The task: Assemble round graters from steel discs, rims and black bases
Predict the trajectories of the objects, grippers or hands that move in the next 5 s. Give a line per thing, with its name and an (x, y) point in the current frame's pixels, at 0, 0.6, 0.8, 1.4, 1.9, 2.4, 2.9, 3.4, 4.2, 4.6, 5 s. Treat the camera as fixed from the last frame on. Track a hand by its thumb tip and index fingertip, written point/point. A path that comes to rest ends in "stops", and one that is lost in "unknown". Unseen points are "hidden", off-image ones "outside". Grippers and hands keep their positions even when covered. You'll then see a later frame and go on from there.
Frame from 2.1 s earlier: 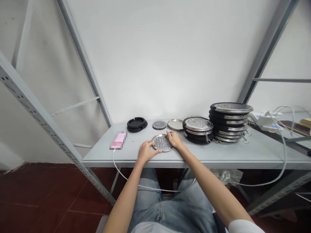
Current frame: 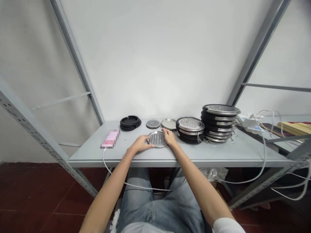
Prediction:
left hand: (155, 147)/(152, 140) (153, 144)/(149, 136) (153, 143)/(150, 137) (154, 144)/(151, 138) (153, 143)/(151, 139) (154, 141)/(152, 140) (151, 140)/(151, 139) stops
right hand: (163, 129)/(160, 130) (162, 130)/(160, 132) (164, 130)/(161, 131) (162, 130)/(160, 131) (160, 133)/(159, 132) (161, 132)/(159, 132) (166, 134)/(163, 131) (161, 143)/(158, 132) (161, 145)/(156, 132) stops

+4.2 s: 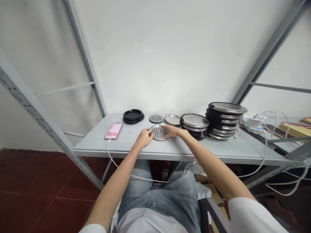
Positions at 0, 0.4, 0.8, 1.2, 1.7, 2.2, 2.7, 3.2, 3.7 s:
left hand: (154, 133)/(153, 133) (154, 134)/(153, 134) (153, 134)/(153, 134) (153, 134)/(153, 134) (158, 136)/(152, 124) (159, 140)/(155, 129) stops
right hand: (164, 139)/(160, 127) (164, 140)/(160, 128) (162, 139)/(161, 126) (161, 134)/(163, 128) (161, 132)/(163, 128) (163, 131)/(163, 127) (164, 130)/(163, 127) (164, 130)/(163, 127) (166, 129)/(165, 126)

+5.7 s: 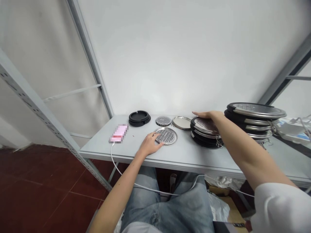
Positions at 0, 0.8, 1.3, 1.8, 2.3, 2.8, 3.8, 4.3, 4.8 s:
round steel tray with toothed disc: (165, 136) (164, 136) (162, 136) (163, 150) stops
perforated steel lid: hidden hidden (195, 108) (168, 117) (162, 130) (165, 123) (165, 133) stops
left hand: (163, 143)/(161, 134) (163, 141)/(161, 134) (161, 139)/(160, 133) (159, 135)/(151, 123) (154, 132)/(148, 122) (159, 140)/(152, 123) (163, 143)/(157, 131) (164, 143)/(159, 131) (162, 140)/(158, 132)

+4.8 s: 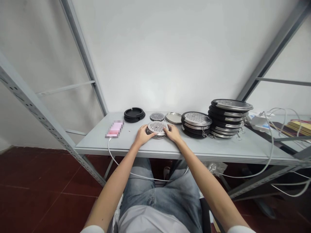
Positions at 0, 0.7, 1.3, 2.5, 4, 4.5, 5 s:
left hand: (156, 133)/(152, 126) (157, 140)/(151, 126) (158, 138)/(154, 124) (157, 137)/(153, 127) (156, 133)/(157, 132) (155, 132)/(153, 127) (157, 136)/(154, 127)

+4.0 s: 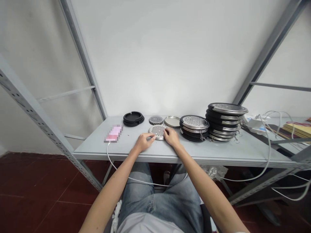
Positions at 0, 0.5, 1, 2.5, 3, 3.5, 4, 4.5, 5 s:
left hand: (155, 137)/(156, 135) (154, 136)/(152, 131) (156, 139)/(152, 131) (152, 133)/(148, 125) (153, 136)/(154, 130) stops
right hand: (164, 131)/(163, 130) (160, 133)/(161, 129) (160, 132)/(160, 129) (164, 130)/(165, 127) (161, 133)/(160, 129) (164, 133)/(162, 129) (160, 133)/(161, 125) stops

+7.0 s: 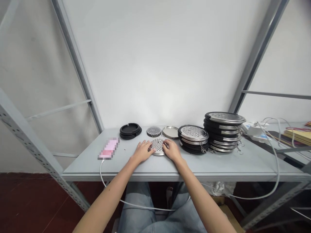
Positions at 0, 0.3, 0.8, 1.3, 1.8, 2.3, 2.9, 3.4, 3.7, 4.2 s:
perforated steel lid: (157, 146) (158, 146) (158, 146) (158, 147) (158, 146) (158, 146) (158, 145) (162, 145) (164, 144) (164, 142)
round black base: (130, 129) (130, 129) (129, 130) (129, 129) (128, 130) (128, 132) (127, 131) (135, 140) (142, 144) (142, 148)
left hand: (154, 149)/(153, 145) (140, 136)/(139, 131) (134, 134)/(131, 130) (131, 136)/(130, 133) (128, 136)/(129, 133) (126, 136)/(128, 134) (122, 134)/(123, 135) (134, 142)/(137, 140) (140, 150)/(144, 148) (139, 157)/(143, 153)
right hand: (163, 145)/(162, 143) (165, 144)/(163, 143) (165, 144)/(163, 143) (165, 144)/(163, 143) (165, 145)/(163, 143) (164, 145)/(162, 143) (164, 143)/(166, 139) (165, 144)/(171, 136) (167, 143)/(172, 135) (169, 139)/(172, 133)

